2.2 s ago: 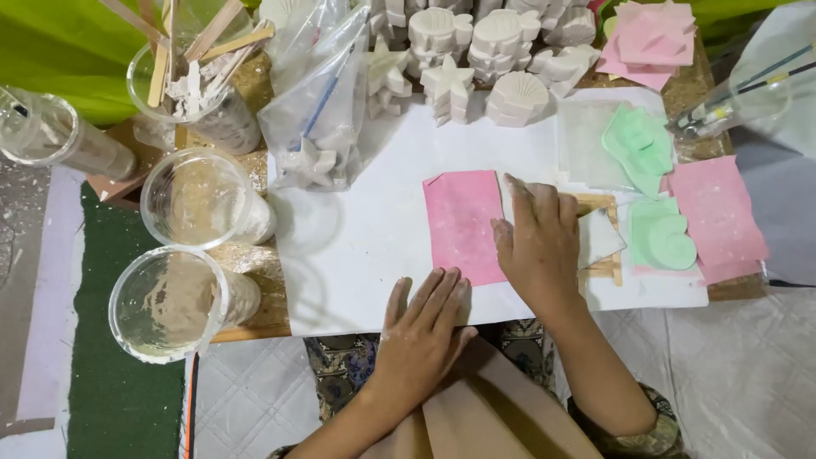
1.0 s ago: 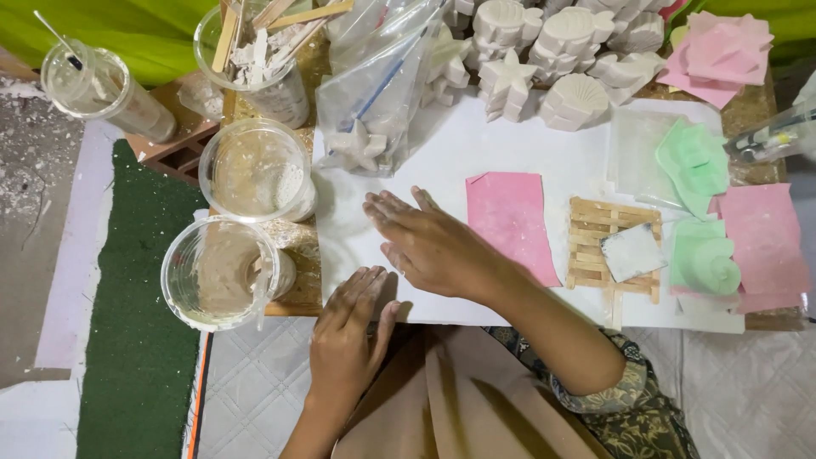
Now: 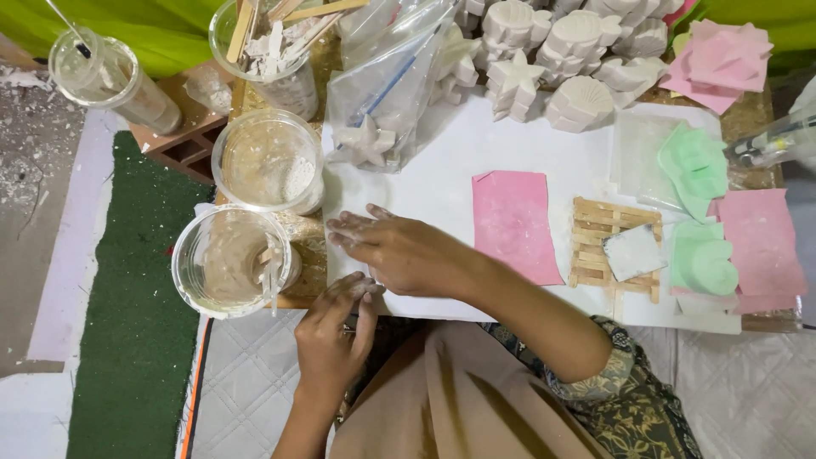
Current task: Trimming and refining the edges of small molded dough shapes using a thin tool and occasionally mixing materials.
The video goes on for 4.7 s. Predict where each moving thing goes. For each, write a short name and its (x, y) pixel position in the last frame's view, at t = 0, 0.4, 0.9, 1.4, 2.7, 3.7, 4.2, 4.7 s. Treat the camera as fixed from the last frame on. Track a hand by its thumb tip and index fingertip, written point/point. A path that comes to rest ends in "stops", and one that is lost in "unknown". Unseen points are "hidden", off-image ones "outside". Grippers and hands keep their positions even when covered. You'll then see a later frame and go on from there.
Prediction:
left hand: (362, 297)/(368, 286) (367, 293)/(377, 283) (422, 296)/(394, 242) (413, 281)/(385, 226) (407, 310)/(371, 252) (368, 283)/(343, 242) stops
right hand: (362, 268)/(332, 240) (418, 240)/(373, 218) (452, 252)/(422, 205) (431, 301)/(430, 194) (407, 272)/(413, 164) (406, 283)/(391, 233) (412, 248)/(406, 236) (395, 247)/(403, 236)

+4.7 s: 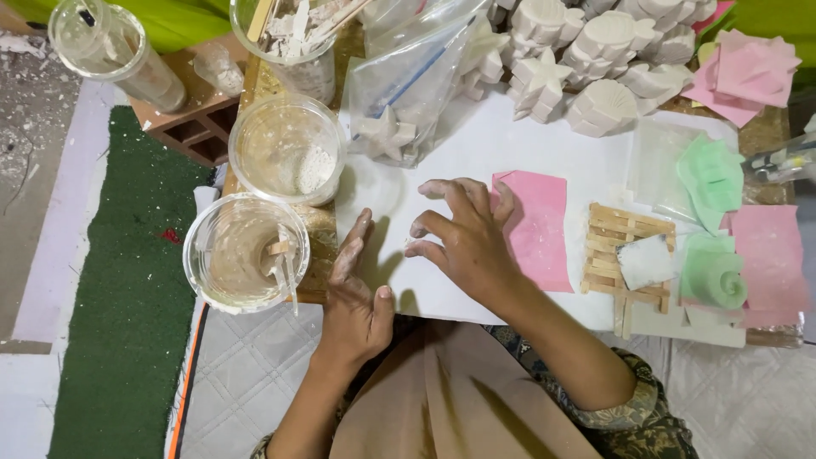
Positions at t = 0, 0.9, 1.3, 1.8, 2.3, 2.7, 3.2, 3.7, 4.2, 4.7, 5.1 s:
left hand: (384, 282)/(364, 238) (381, 283)/(363, 239) (382, 287)/(365, 244) (375, 281)/(368, 250) (371, 282)/(384, 288) (374, 280)/(362, 231) (374, 280)/(368, 230) (372, 278)/(366, 229) (372, 278)/(366, 230) (373, 282)/(363, 231) (374, 284)/(363, 252)
right hand: (410, 244)/(419, 233) (406, 241)/(408, 243) (404, 239)/(412, 244) (277, 218)/(274, 232) (244, 226)/(254, 249) (395, 210)/(372, 183) (404, 232)/(404, 232) (399, 247)/(406, 239) (400, 231)/(414, 237) (353, 196)/(370, 200) (251, 235)/(254, 234)

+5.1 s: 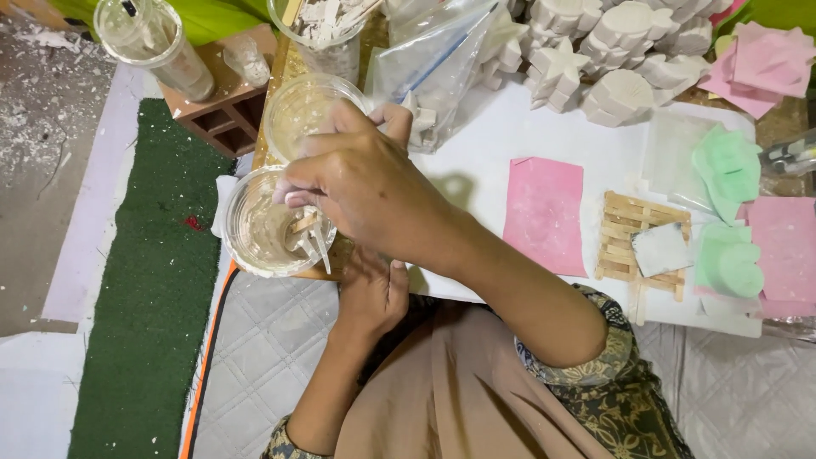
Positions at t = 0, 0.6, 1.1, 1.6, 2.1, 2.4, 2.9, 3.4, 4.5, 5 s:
left hand: (395, 263)/(384, 234) (399, 255)/(388, 211) (401, 255)/(392, 213) (399, 255)/(390, 211) (397, 255)/(391, 211) (398, 256)/(391, 213) (398, 261)/(390, 217) (394, 264)/(390, 236) (489, 246)/(467, 216) (583, 194)/(594, 165)
right hand: (289, 203)/(292, 201) (429, 168)/(409, 155) (446, 226)/(440, 209) (435, 231)/(424, 221) (421, 217)/(423, 218) (419, 210)/(427, 216) (396, 171)/(413, 178) (312, 187)/(300, 205) (506, 218)/(504, 218) (696, 278)/(696, 255)

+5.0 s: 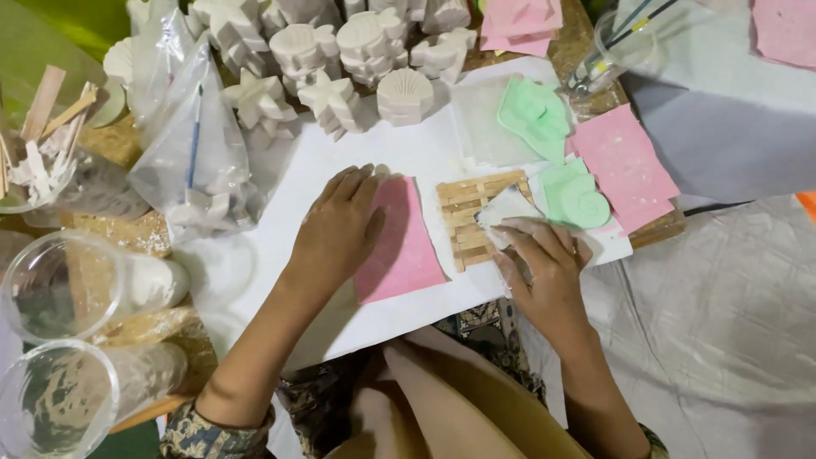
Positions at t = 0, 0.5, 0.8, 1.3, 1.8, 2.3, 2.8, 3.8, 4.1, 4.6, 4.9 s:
green silicone mold: (534, 117) (534, 117) (534, 117) (534, 117) (540, 113) (553, 84) (546, 56) outside outside stops
small square of sandpaper: (506, 213) (506, 213) (506, 213) (506, 213) (506, 213) (506, 213) (506, 213) (506, 213) (506, 213) (508, 217) (431, 197)
left hand: (380, 208)/(378, 178) (383, 195)/(378, 179) (385, 195)/(375, 180) (399, 184)/(380, 174) (400, 183)/(382, 172) (399, 187)/(390, 172) (394, 183)/(388, 164) (405, 189)/(385, 157) (411, 210)/(394, 167) (400, 201)/(389, 169) (395, 197)/(381, 183)
right hand: (494, 253)/(494, 230) (530, 242)/(510, 231) (558, 217)/(569, 180) (563, 213)/(569, 177) (539, 153)/(545, 142) (584, 98)/(588, 104) unknown

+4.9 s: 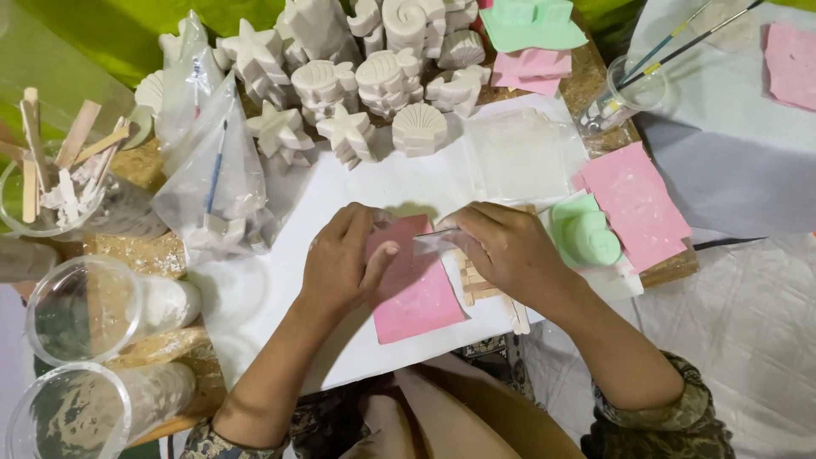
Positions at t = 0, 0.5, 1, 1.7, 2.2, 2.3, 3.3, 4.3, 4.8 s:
small square of sandpaper: (436, 238) (381, 207) (370, 205) (374, 212) (366, 211) (365, 212) hidden (379, 212) (373, 186)
white molded dolphin figure: hidden hidden hidden hidden hidden hidden (317, 152) (322, 171) (342, 179)
left hand: (399, 245)/(384, 228) (361, 216)/(349, 223) (351, 213)/(350, 212) (355, 219)/(352, 221) (351, 218)/(345, 223) (351, 218)/(346, 222) (334, 207)/(309, 150) (316, 186)/(315, 166) (339, 195)/(340, 177)
right hand: (446, 233)/(450, 235) (432, 46)/(433, 4) (392, 41)/outside (314, 39)/outside (290, 48)/outside (292, 44)/outside (333, 165)/(316, 152) (383, 215)/(395, 198) (384, 179)/(371, 159)

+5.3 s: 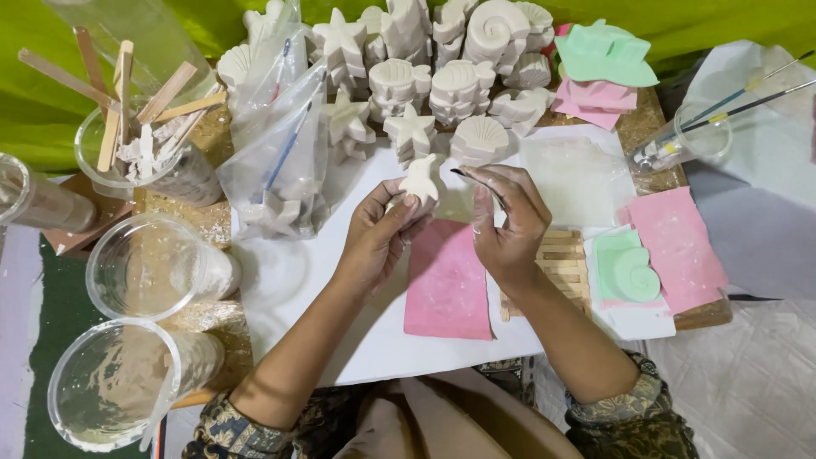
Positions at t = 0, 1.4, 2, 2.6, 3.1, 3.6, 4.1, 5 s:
small square of sandpaper: (477, 185) (475, 172) (479, 175) (460, 182) (462, 181) (460, 187) (457, 185) (469, 213)
right hand: (479, 185)/(466, 174) (484, 177)/(477, 168) (487, 181)/(479, 171) (471, 180)/(458, 169) (474, 183)/(464, 168) (458, 183)/(451, 171) (465, 182)/(451, 173) (463, 199)/(451, 197)

